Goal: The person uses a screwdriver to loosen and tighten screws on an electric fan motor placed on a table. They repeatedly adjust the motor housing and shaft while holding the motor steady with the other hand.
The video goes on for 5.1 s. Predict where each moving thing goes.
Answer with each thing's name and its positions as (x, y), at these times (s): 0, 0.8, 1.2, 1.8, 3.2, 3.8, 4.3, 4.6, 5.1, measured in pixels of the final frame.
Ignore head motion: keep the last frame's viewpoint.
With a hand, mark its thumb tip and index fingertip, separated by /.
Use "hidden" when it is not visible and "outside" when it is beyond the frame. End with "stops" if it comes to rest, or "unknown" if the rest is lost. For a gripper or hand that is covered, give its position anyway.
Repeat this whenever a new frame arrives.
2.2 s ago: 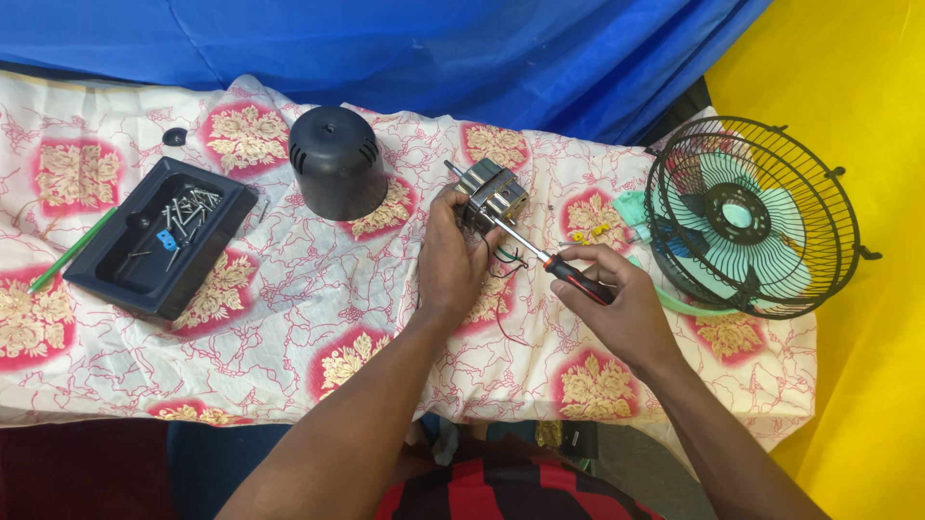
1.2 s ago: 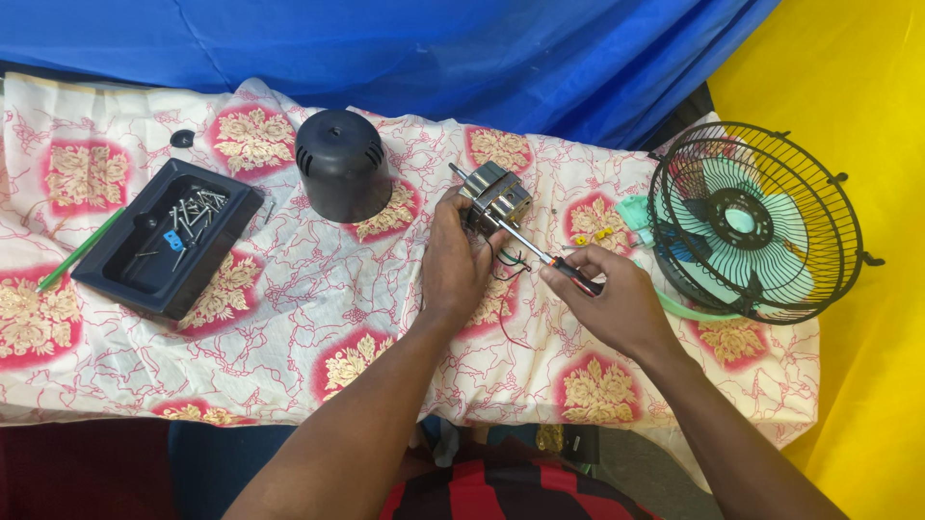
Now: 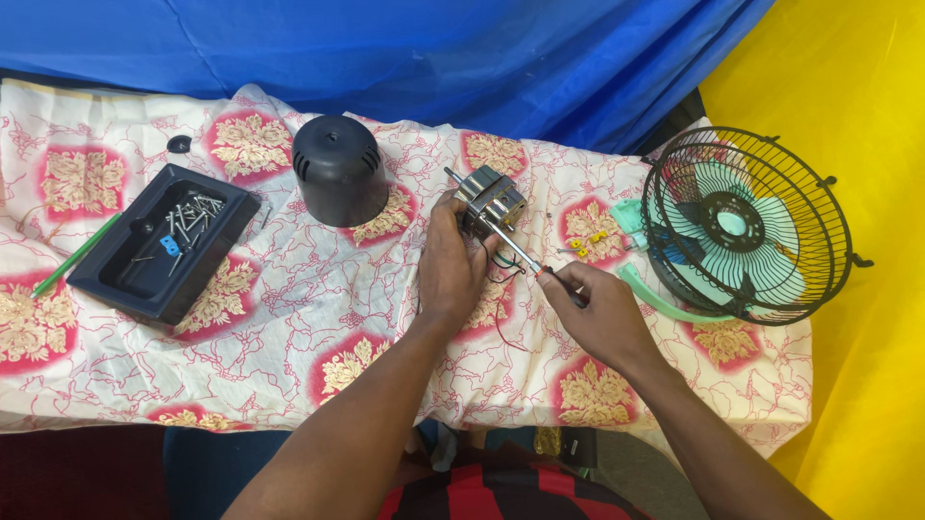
right hand: (542, 285)/(553, 295) (542, 273)/(565, 297) (536, 285)/(565, 284) (539, 282)/(557, 291) (536, 291)/(546, 294) (538, 292)/(563, 280) stops

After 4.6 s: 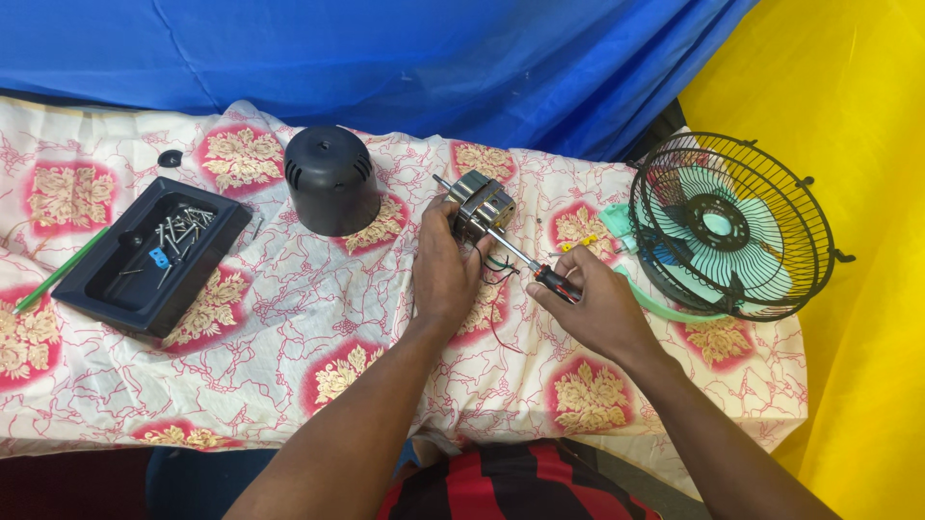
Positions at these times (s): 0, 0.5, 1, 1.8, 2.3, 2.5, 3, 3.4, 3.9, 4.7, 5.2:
screwdriver with black and red handle: (535, 267) (531, 267) (531, 269) (531, 267) (534, 267) (535, 266) (540, 260) (517, 225) (504, 231) (510, 228) (515, 245)
left hand: (489, 240)/(451, 205) (488, 240)/(449, 204) (487, 240)/(449, 202) (487, 238)/(448, 199) (487, 240)/(449, 200) (487, 239)/(449, 200) (491, 238)/(450, 200) (471, 241)/(452, 205) (461, 220)/(459, 213) (456, 219)/(451, 203) (440, 201)/(440, 189)
right hand: (532, 290)/(560, 280) (524, 287)/(555, 284) (528, 290)/(552, 291) (527, 288)/(549, 273) (528, 288)/(553, 275) (527, 287)/(556, 268) (534, 278)/(550, 267) (492, 238)/(508, 226) (487, 234)/(491, 225) (489, 227)/(496, 219) (493, 235)/(503, 224)

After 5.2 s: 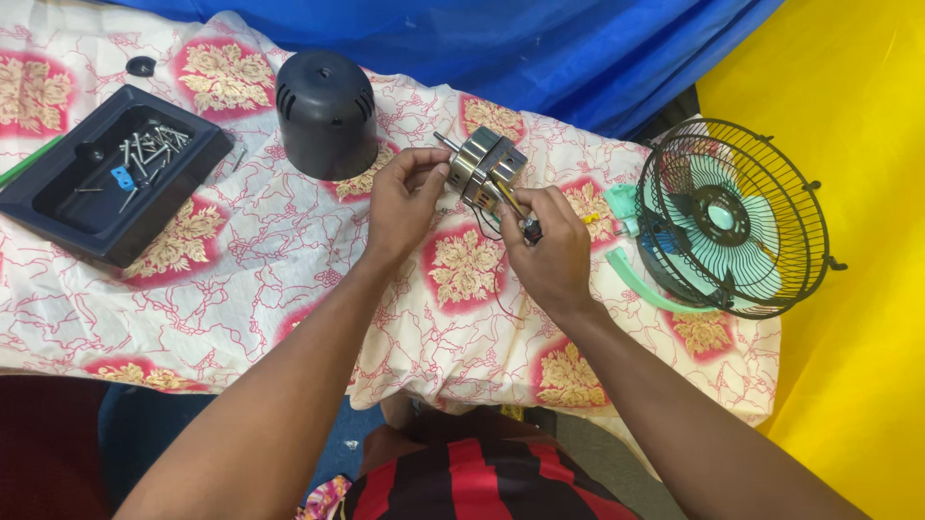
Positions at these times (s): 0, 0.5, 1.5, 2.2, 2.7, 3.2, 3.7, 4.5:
screwdriver with black and red handle: (525, 221) (523, 215) (541, 210) (547, 167) (590, 166) (590, 154) (547, 143) (506, 148)
metal fan motor with wires: (487, 168) (481, 179) (474, 184) (469, 198) stops
small metal bolt: hidden hidden hidden (506, 155) (544, 144) (550, 137) (505, 127) (471, 114)
left hand: (447, 168)/(449, 155) (444, 210)/(440, 209) (441, 171)/(435, 181) (492, 134)/(496, 143) (527, 133)/(524, 127) (535, 129)/(530, 118) (491, 118)/(486, 108) (451, 107)/(451, 97)
right hand: (502, 209)/(514, 198) (499, 205)/(509, 194) (522, 205)/(527, 195) (519, 170)/(524, 165) (560, 154)/(559, 149) (565, 129)/(549, 149) (519, 116)/(506, 156) (489, 105)/(463, 147)

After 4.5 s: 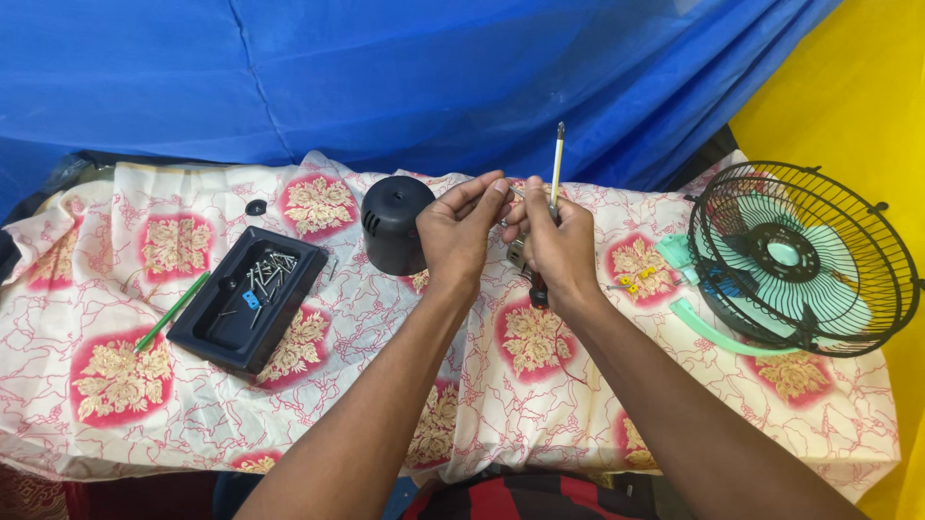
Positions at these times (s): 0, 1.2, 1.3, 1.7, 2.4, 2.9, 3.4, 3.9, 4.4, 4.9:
right hand: (532, 181)/(513, 218) (543, 186)/(524, 212) (535, 186)/(527, 202) (537, 187)/(530, 204) (538, 189)/(534, 201) (542, 181)/(525, 204) (526, 190)/(526, 194) (529, 194)/(530, 198) (532, 185)/(523, 202) (540, 185)/(520, 209)

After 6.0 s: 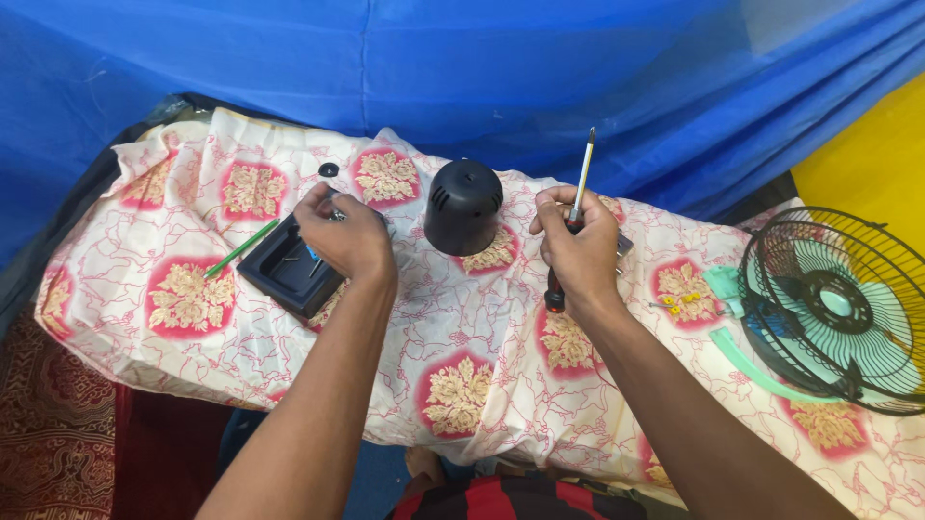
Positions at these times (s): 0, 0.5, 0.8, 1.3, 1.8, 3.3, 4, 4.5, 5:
screwdriver with black and red handle: (574, 217) (582, 219) (668, 247) (663, 283) (639, 277) (648, 300) (643, 301) (668, 273) (690, 278)
metal fan motor with wires: (614, 248) (614, 248) (614, 248) (618, 250) (611, 262) (693, 301) (672, 306) (632, 284) (630, 275)
left hand: (341, 191)/(325, 186) (439, 186)/(420, 166) (544, 191)/(552, 176) (596, 260)/(596, 207) (594, 289)/(574, 240) (615, 286)/(606, 249) (630, 319)/(590, 250) (613, 302)/(588, 231) (609, 287)/(581, 218)
right hand: (541, 199)/(540, 199) (550, 201)/(549, 201) (640, 214)/(638, 225) (640, 281)/(652, 257) (618, 267)/(616, 270) (634, 302)/(627, 303) (626, 304)/(619, 305) (664, 289)/(661, 268) (693, 291)/(683, 267)

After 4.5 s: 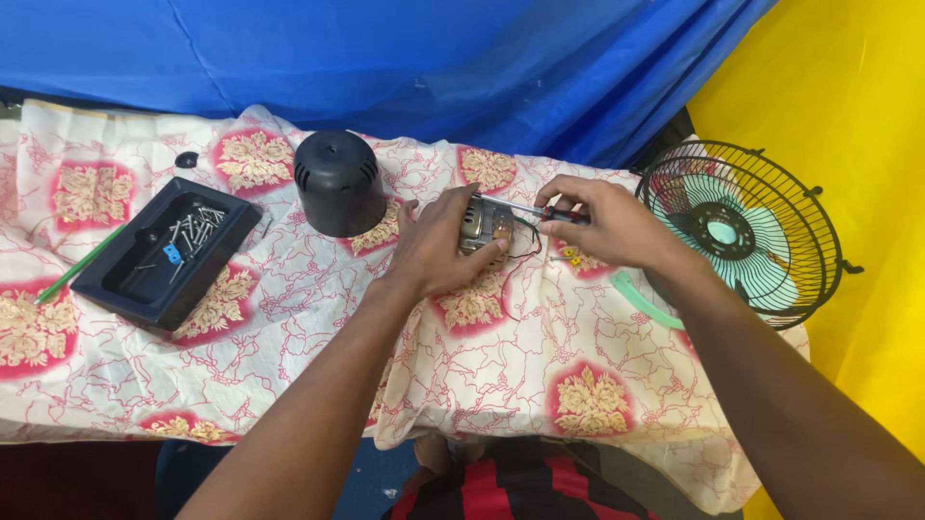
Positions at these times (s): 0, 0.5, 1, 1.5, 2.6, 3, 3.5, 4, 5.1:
screwdriver with black and red handle: (546, 214) (567, 216) (560, 229) (559, 231) (561, 242) stops
left hand: (500, 252)/(469, 184) (497, 237)/(460, 172) (488, 234)/(453, 167) (487, 234)/(453, 169) (483, 240)/(454, 176) (478, 234)/(460, 175) (466, 237)/(463, 181) stops
right hand: (544, 231)/(540, 211) (569, 228)/(560, 206) (565, 238)/(551, 220) (565, 239)/(551, 225) (564, 249)/(560, 249) (573, 254)/(565, 256) (570, 254)/(569, 263) (575, 244)/(580, 248) (570, 264)/(585, 248)

